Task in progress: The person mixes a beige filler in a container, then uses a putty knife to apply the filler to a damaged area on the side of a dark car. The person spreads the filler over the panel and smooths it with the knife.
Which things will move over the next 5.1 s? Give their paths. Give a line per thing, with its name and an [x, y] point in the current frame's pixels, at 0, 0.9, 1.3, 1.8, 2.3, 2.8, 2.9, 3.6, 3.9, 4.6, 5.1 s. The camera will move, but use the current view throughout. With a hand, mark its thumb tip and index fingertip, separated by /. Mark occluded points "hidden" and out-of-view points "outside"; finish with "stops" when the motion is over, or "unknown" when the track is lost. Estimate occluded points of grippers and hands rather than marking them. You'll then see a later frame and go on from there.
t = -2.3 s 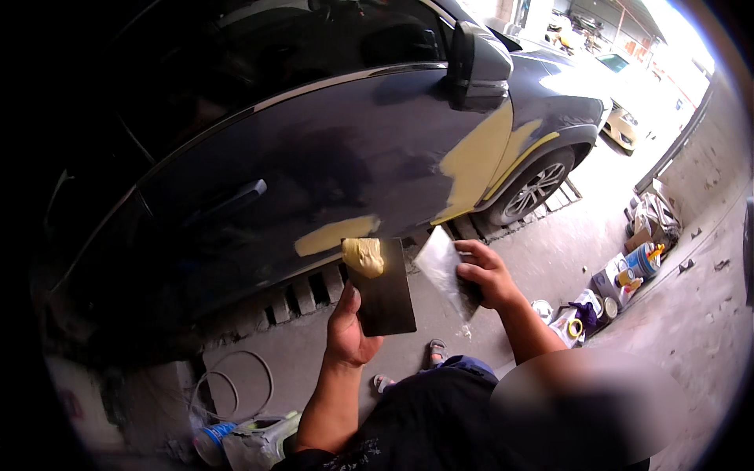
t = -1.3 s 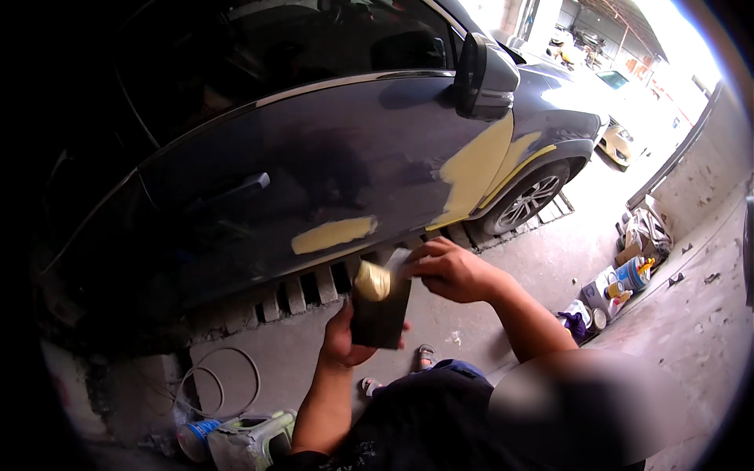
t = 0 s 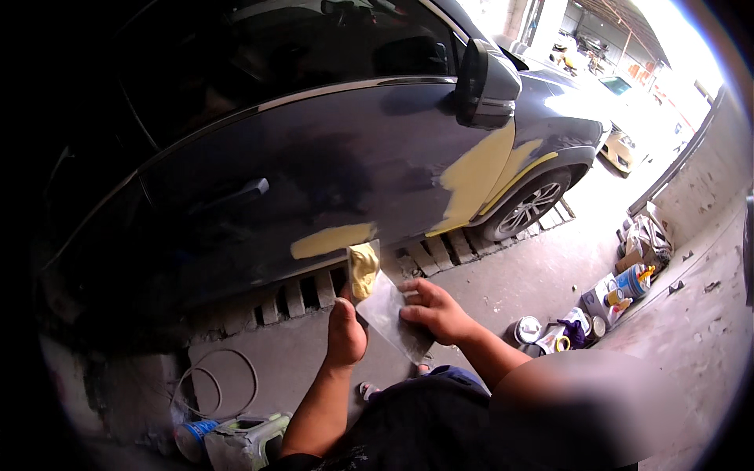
dark rectangular metal putty blade: [360, 283] [356, 296] [338, 291] [347, 303] [366, 308] [349, 305] [348, 306] [346, 309] [363, 320] [335, 303] [337, 336]
silvery rectangular metal putty blade: [395, 318] [372, 270] [370, 291] [417, 274] [410, 281] [421, 284] [413, 331] [398, 323] [401, 285] [364, 299] [353, 301]
left hand: [340, 300]/[362, 269] [332, 296]/[355, 279] [314, 293]/[339, 277] [313, 302]/[350, 278] [352, 312]/[365, 291] [316, 304]/[352, 285] [318, 304]/[347, 285] [329, 320]/[350, 285] [342, 317]/[361, 300] [319, 311]/[333, 286] [301, 326]/[345, 306]
right hand: [404, 310]/[396, 288] [392, 297]/[371, 280] [396, 310]/[369, 296] [435, 290]/[423, 264] [424, 280]/[410, 253] [430, 291]/[419, 265] [422, 320]/[408, 296] [405, 318]/[395, 296] [420, 284]/[405, 256] [387, 315]/[363, 299] [392, 315]/[355, 314]

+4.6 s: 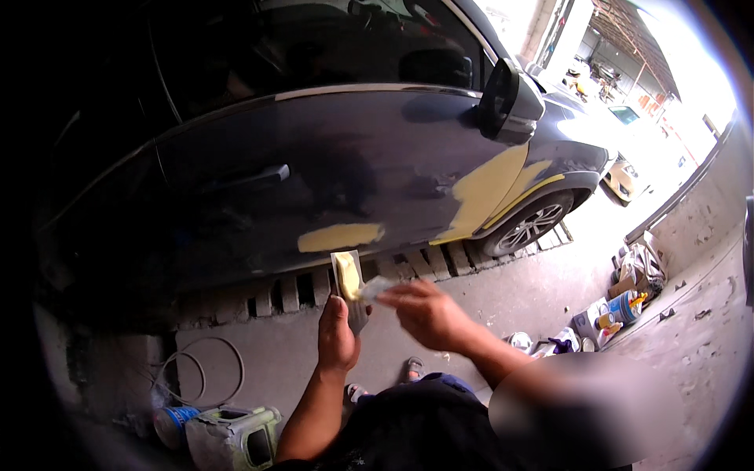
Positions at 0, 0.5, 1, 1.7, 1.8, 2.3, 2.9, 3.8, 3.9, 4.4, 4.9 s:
dark rectangular metal putty blade: [351, 294] [353, 325] [360, 292] [362, 299] [360, 295] [357, 320] [351, 296] [367, 307] [358, 318] [330, 302] [318, 304]
silvery rectangular metal putty blade: [384, 291] [379, 289] [392, 323] [400, 250] [377, 281] [388, 289] [401, 339] [414, 283] [410, 281] [356, 266] [347, 283]
left hand: [336, 299]/[350, 277] [318, 312]/[364, 296] [339, 302]/[367, 277] [338, 295]/[368, 282] [337, 292]/[359, 278] [325, 298]/[364, 290] [317, 291]/[351, 274] [353, 311]/[366, 291] [333, 311]/[366, 298] [307, 302]/[334, 283] [289, 292]/[326, 279]
right hand: [404, 309]/[384, 290] [414, 308]/[382, 301] [405, 317]/[395, 292] [411, 284]/[394, 263] [395, 305]/[377, 285] [415, 307]/[385, 296] [414, 331]/[399, 306] [429, 282]/[416, 253] [429, 298]/[412, 277] [379, 303]/[356, 282] [376, 308]/[341, 292]

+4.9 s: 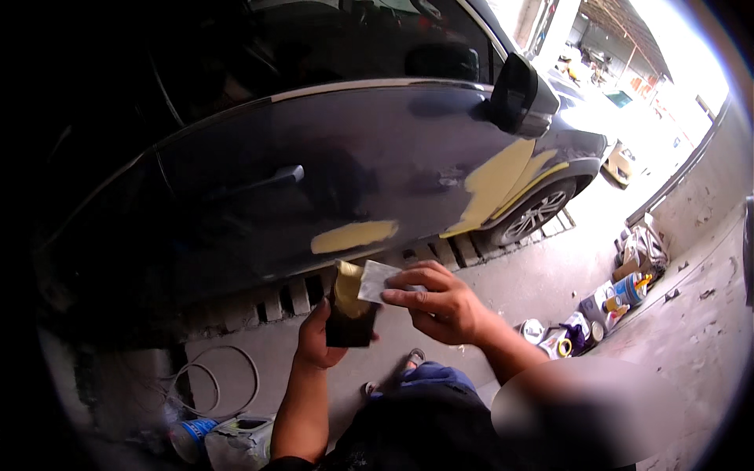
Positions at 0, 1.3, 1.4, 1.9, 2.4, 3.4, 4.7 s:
dark rectangular metal putty blade: [352, 307] [327, 257] [329, 245] [324, 269] [297, 284] [299, 321] [259, 317]
silvery rectangular metal putty blade: [386, 285] [372, 241] [394, 250] [368, 294] [336, 323] [332, 315] [283, 283]
left hand: [321, 297]/[358, 281] [308, 228]/[347, 244] [306, 224]/[346, 236] [302, 257]/[334, 260] [280, 281]/[311, 273] [286, 320]/[294, 314] [251, 321]/[257, 305]
right hand: [417, 307]/[382, 295] [382, 261]/[367, 237] [381, 266]/[391, 238] [356, 319]/[359, 295] [344, 330]/[341, 315] [332, 320]/[337, 309] [278, 291]/[273, 282]

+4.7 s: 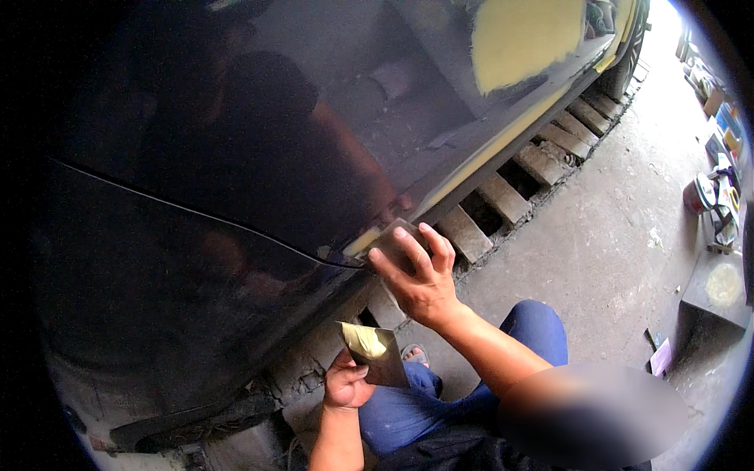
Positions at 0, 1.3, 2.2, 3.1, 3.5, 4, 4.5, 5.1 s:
dark rectangular metal putty blade: [376, 356] [362, 354] [390, 329] [527, 322] [516, 317] [499, 252] [458, 283] [446, 308]
silvery rectangular metal putty blade: [399, 247] [386, 249] [454, 321] [592, 303] [564, 278] [535, 260] [578, 149] [562, 114]
left hand: [362, 375]/[360, 332] [350, 375]/[346, 334] [393, 362]/[364, 308] [503, 335]/[519, 307] [491, 318]/[503, 283] [494, 285]/[491, 238] [447, 313]/[446, 261] [436, 334]/[437, 285]
right hand: [397, 275]/[374, 256] [388, 280]/[366, 262] [472, 348]/[456, 323] [605, 321]/[607, 278] [585, 303]/[562, 289] [532, 297]/[539, 264] [587, 131]/[570, 122] [566, 98]/[556, 95]

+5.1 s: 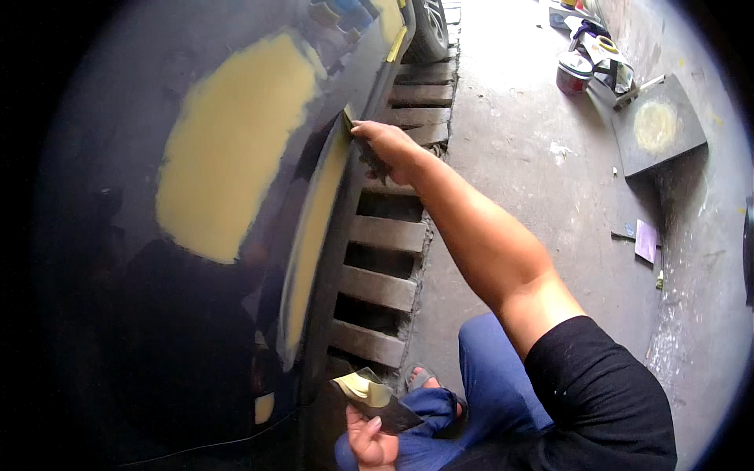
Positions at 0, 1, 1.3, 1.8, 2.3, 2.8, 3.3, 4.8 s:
dark rectangular metal putty blade: [377, 400] [348, 416] [328, 429] [305, 444] [303, 415] [292, 421] [282, 460] [301, 435]
silvery rectangular metal putty blade: [364, 147] [318, 265] [308, 301] [304, 351] [350, 411] [352, 391] [309, 341] [351, 414]
left hand: [382, 425]/[357, 387] [354, 438]/[326, 408] [336, 451]/[302, 425] [318, 464]/[280, 439] [327, 444]/[285, 410] [323, 446]/[278, 422] outside/[260, 461] [324, 461]/[275, 432]
right hand: [354, 131]/[348, 133] [318, 279]/[320, 251] [306, 327]/[309, 291] [303, 377]/[301, 340] [388, 422]/[353, 409] [387, 405]/[358, 396] [310, 367]/[307, 329] [393, 424]/[358, 414]

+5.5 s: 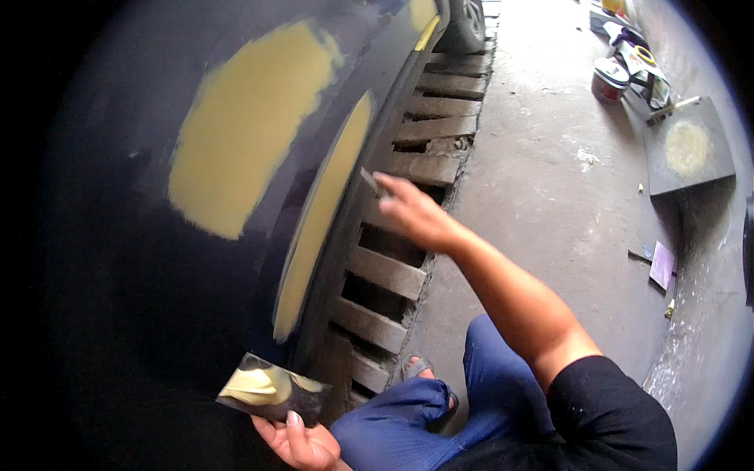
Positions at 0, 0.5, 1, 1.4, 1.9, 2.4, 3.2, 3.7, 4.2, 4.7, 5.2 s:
dark rectangular metal putty blade: [273, 391] [295, 395] [293, 393] [283, 404] [281, 404] [289, 388] [289, 371] [318, 385] [341, 399] [338, 399] [335, 399]
silvery rectangular metal putty blade: [375, 186] [377, 103] [339, 182] [322, 268] [308, 330] [338, 372] [327, 357] [391, 173] [373, 118] [373, 114] [343, 193]
left hand: [295, 417]/[252, 388] [309, 419]/[279, 385] [306, 418]/[271, 386] [294, 423]/[261, 399] [292, 423]/[261, 401] [301, 413]/[270, 382] [314, 399]/[277, 370] [331, 419]/[296, 378] [349, 424]/[341, 406] [343, 425]/[325, 389] [344, 428]/[317, 386]
right hand: [386, 206]/[379, 179] [380, 116]/[377, 101] [345, 200]/[341, 172] [322, 291]/[317, 259] [309, 356]/[300, 327] [365, 393]/[339, 380] [360, 382]/[330, 371] [393, 194]/[389, 170] [378, 132]/[377, 114] [377, 129]/[375, 115] [346, 211]/[344, 188]

